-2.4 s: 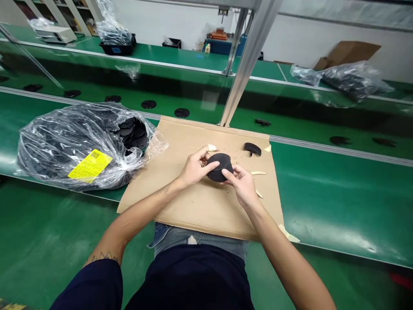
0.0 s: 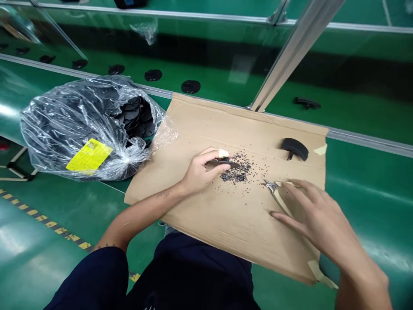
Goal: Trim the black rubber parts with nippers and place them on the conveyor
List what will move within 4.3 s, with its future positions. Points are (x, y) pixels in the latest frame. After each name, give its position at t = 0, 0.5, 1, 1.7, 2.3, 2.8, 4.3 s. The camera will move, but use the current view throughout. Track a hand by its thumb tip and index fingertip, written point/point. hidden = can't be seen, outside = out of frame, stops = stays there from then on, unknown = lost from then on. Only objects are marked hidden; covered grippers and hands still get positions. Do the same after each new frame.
black round rubber disc: (221, 161) (236, 167) (229, 170) (232, 172) (233, 170) (234, 170) (236, 176)
black notched rubber part: (225, 164) (238, 170) (231, 172) (234, 174) (235, 173) (236, 174) (238, 180)
nippers with cream handles: (277, 193) (285, 179) (256, 179) (256, 179) (259, 178) (256, 177) (259, 180)
left hand: (230, 164)/(231, 158) (247, 173)/(249, 165) (242, 173)/(242, 166) (243, 181)/(243, 169) (246, 178)/(245, 169) (245, 174)/(243, 166) (237, 174)/(246, 173)
right hand: (270, 205)/(274, 178) (280, 186)/(280, 172) (255, 183)/(251, 167) (255, 185)/(253, 165) (257, 184)/(256, 165) (252, 181)/(253, 166) (254, 183)/(255, 165)

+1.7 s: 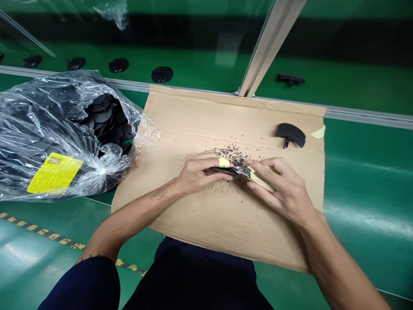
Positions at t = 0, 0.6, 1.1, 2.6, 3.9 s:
black notched rubber part: (225, 173) (227, 171) (229, 171) (232, 179) (232, 177)
left hand: (236, 180)/(235, 166) (239, 176)/(237, 166) (239, 171)/(236, 161) (230, 172)/(239, 170) (230, 173)/(233, 167)

